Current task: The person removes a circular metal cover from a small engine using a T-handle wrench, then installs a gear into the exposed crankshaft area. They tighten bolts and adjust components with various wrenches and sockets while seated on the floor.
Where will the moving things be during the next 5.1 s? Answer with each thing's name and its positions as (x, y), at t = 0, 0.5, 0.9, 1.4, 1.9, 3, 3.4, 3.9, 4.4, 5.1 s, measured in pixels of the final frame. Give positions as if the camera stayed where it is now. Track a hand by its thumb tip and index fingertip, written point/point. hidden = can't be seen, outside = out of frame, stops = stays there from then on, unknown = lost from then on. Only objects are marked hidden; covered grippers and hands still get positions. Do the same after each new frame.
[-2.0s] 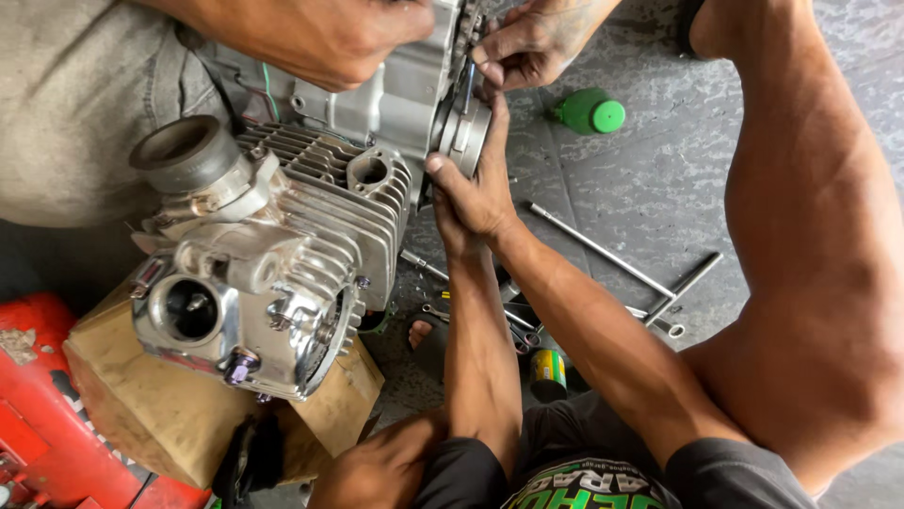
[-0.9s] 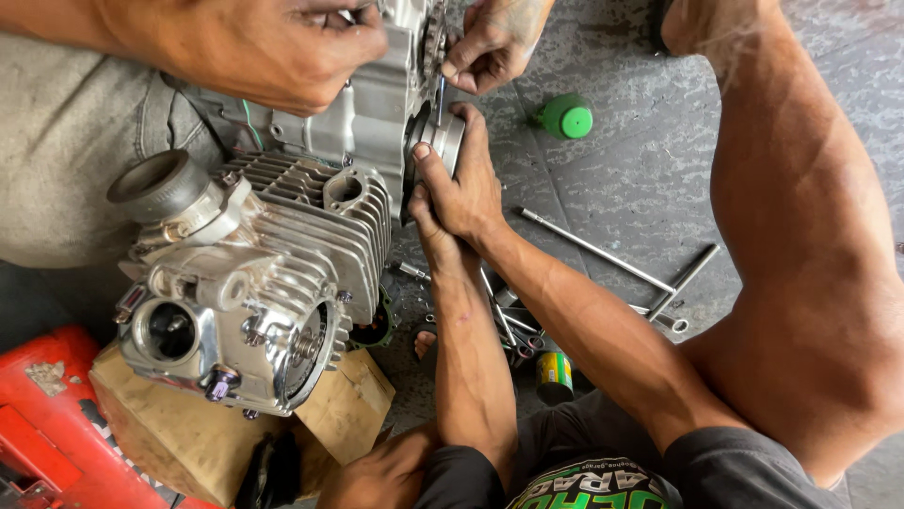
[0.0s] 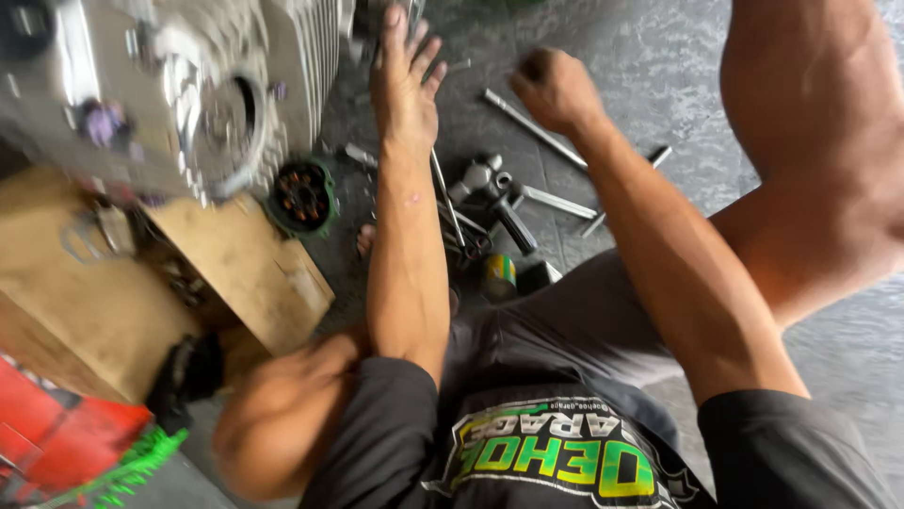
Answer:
long steel T-handle socket wrench: (554, 141) (565, 143) (536, 128) (582, 96) (479, 183) (430, 204) (437, 157) (428, 173) (442, 193) (447, 166)
left hand: (394, 30)/(404, 18) (442, 110)/(449, 112) (478, 78)/(491, 80) (430, 36)/(453, 31) (313, 107)/(351, 84) (326, 115)/(363, 68) (698, 159)/(680, 115) (696, 133)/(675, 137) (673, 156)/(638, 175) (646, 162)/(632, 160)
right hand: (511, 76)/(523, 78) (589, 154)/(587, 153) (553, 140)/(554, 139) (832, 70)/(661, 103) (584, 171)/(577, 146) (576, 175)/(576, 153) (561, 227)/(568, 154) (573, 320)/(584, 267) (570, 323)/(565, 299) (520, 85)/outside

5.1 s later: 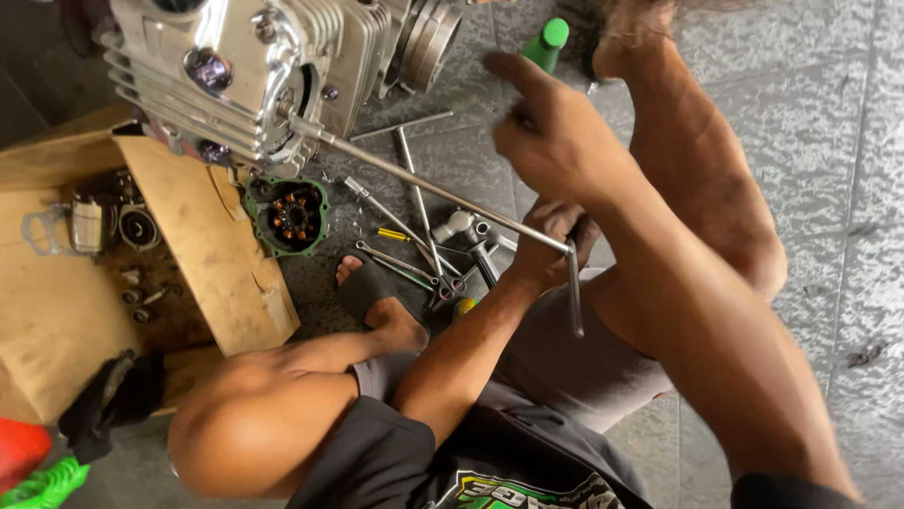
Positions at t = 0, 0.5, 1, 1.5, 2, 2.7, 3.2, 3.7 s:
left hand: (598, 221)/(588, 219) (593, 241)/(589, 235) (587, 236)/(584, 214) (563, 217)/(570, 199) (582, 228)/(579, 210) (586, 229)/(582, 214) (594, 219)/(572, 218) (591, 218)/(565, 224)
right hand: (516, 137)/(502, 69) (473, 80)/(461, 6) (489, 54)/(481, 8) (469, 55)/(458, 3) (472, 71)/outside (442, 50)/(484, 17) outside outside/(491, 0)

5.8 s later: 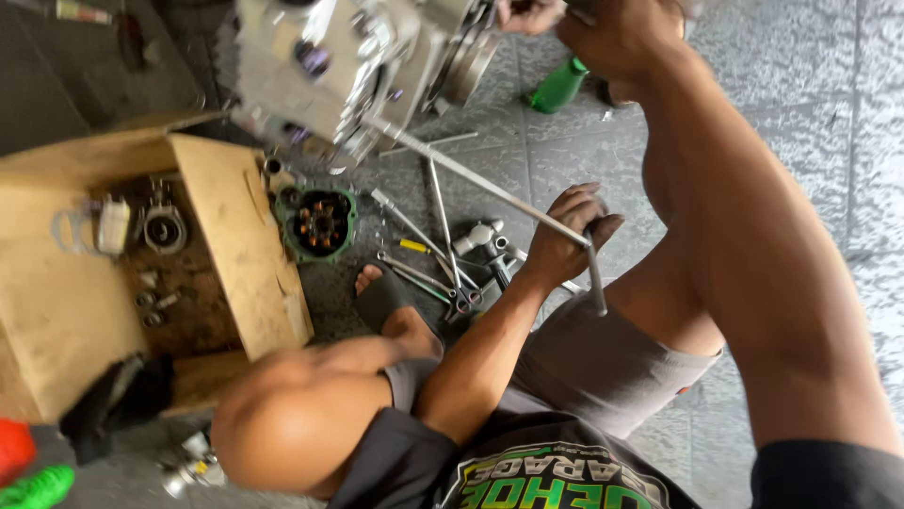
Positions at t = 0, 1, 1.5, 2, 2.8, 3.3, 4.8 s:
long steel T-handle socket wrench: (494, 189) (531, 136) (523, 131) (516, 138) (533, 146) (562, 169) (566, 117)
left hand: (623, 222)/(604, 222) (687, 200)/(677, 194) (683, 191)/(666, 192) (683, 192)/(677, 187) (662, 189)/(643, 218) (461, 86)/(513, 94) (715, 163)/(700, 177)
right hand: (561, 24)/(563, 15) (668, 202)/(654, 183) (660, 201)/(648, 187) (621, 208)/(622, 204) (727, 158)/(683, 154) (842, 186)/(758, 179) (776, 172)/(733, 150)

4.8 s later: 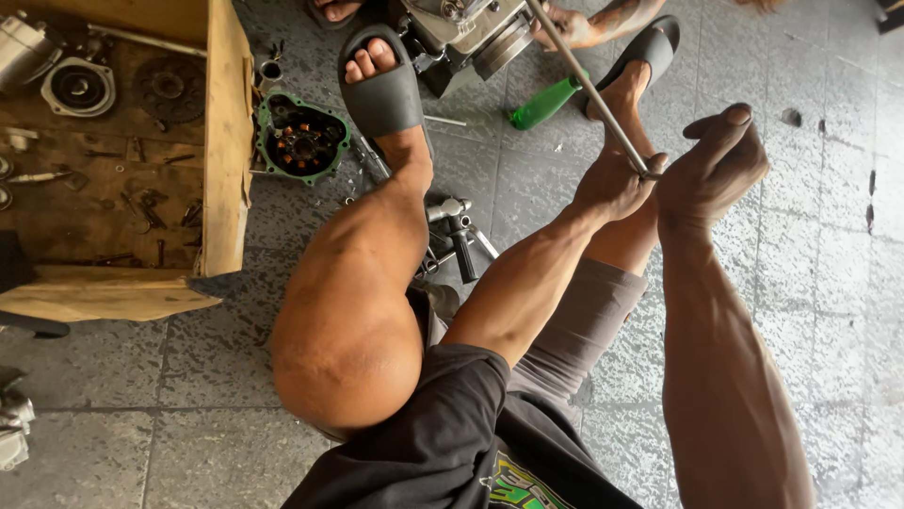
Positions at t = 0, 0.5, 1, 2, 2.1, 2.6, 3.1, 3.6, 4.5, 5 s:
long steel T-handle socket wrench: (593, 93) (605, 104) (589, 106) (590, 89) (598, 84) (619, 97) (633, 85) (696, 75) (776, 88) (681, 127)
left hand: (683, 145)/(657, 169) (683, 148)/(655, 187) (657, 175)/(634, 201) (642, 180)/(612, 198) (635, 188)/(616, 196) (586, 198)/(578, 188) (593, 180)/(587, 190) (631, 179)/(630, 173) (602, 187)/(601, 172) (467, 92)/(500, 112)
right hand: (747, 121)/(696, 136) (772, 124)/(708, 146) (799, 125)/(728, 152) (732, 159)/(684, 159) (695, 166)/(666, 154) (618, 159)/(612, 139) (616, 205)/(606, 221) (588, 213)/(602, 233) (597, 207)/(607, 220) (622, 180)/(595, 199)

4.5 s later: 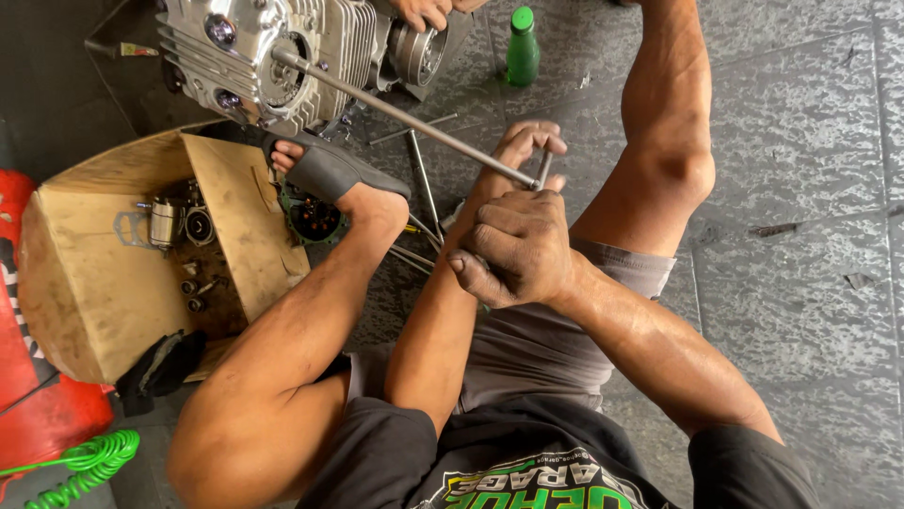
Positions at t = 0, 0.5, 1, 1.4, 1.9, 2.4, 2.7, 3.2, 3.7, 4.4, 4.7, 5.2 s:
long steel T-handle socket wrench: (421, 126) (426, 170) (422, 190) (468, 213) (480, 206) stops
round metal flywheel cover: (418, 54) (418, 54) (418, 54) (418, 54) (418, 54) (418, 54) (418, 54) (418, 54) (427, 79) (466, 68) (520, 155) (559, 173)
left hand: (554, 163)/(554, 140) (365, 131)/(406, 132) (382, 166)/(415, 173) (423, 181)/(438, 188) (427, 198)/(410, 206) (345, 158)/(352, 155) (326, 160)/(333, 157) (390, 160)/(400, 162) (405, 87)/(418, 98) (437, 83)/(448, 95) (476, 163)/(535, 173) (450, 197)/(437, 202)
right hand: (454, 249)/(483, 254) (553, 159)/(538, 188) (462, 211)/(454, 172) (498, 231)/(502, 222) (467, 166)/(471, 160) (429, 172)/(434, 121) (444, 164)/(463, 117) (471, 133)/(473, 124) (458, 106)/(464, 113) (464, 58)/(468, 56) (488, 173)/(537, 141) (469, 124)/(478, 126)

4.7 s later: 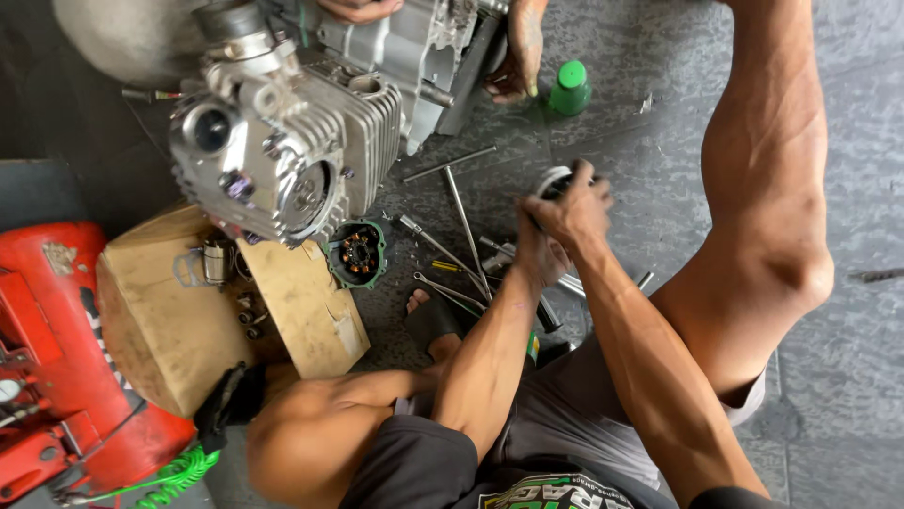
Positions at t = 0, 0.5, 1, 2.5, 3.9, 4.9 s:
round metal flywheel cover: (562, 195) (607, 210) (607, 210) (607, 210) (607, 210) (590, 205)
left hand: (513, 195)/(580, 198) (487, 230)/(474, 231) (381, 327)/(369, 324) (344, 284)/(347, 288) (381, 329)/(390, 329) (288, 218)/(272, 214)
right hand: (527, 208)/(581, 166) (503, 155)/(514, 153) (426, 89)/(456, 105) (448, 121)/(453, 129) (515, 164)/(525, 158) (570, 209)/(579, 204)

